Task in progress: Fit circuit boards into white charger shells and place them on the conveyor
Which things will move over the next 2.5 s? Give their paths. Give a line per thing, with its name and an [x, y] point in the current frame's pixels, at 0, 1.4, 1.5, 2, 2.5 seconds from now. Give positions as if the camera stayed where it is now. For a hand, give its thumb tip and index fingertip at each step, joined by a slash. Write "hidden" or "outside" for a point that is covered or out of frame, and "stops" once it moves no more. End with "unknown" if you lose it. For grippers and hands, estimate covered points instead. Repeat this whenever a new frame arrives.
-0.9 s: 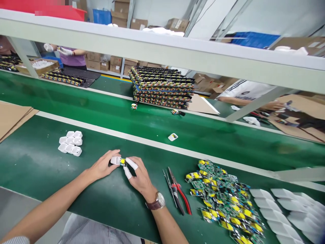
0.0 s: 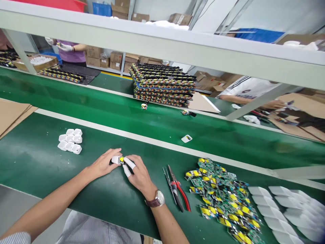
left hand: [119, 163]/[121, 149] [120, 165]/[123, 152] [120, 165]/[122, 153] [118, 166]/[121, 159] [119, 166]/[121, 162]

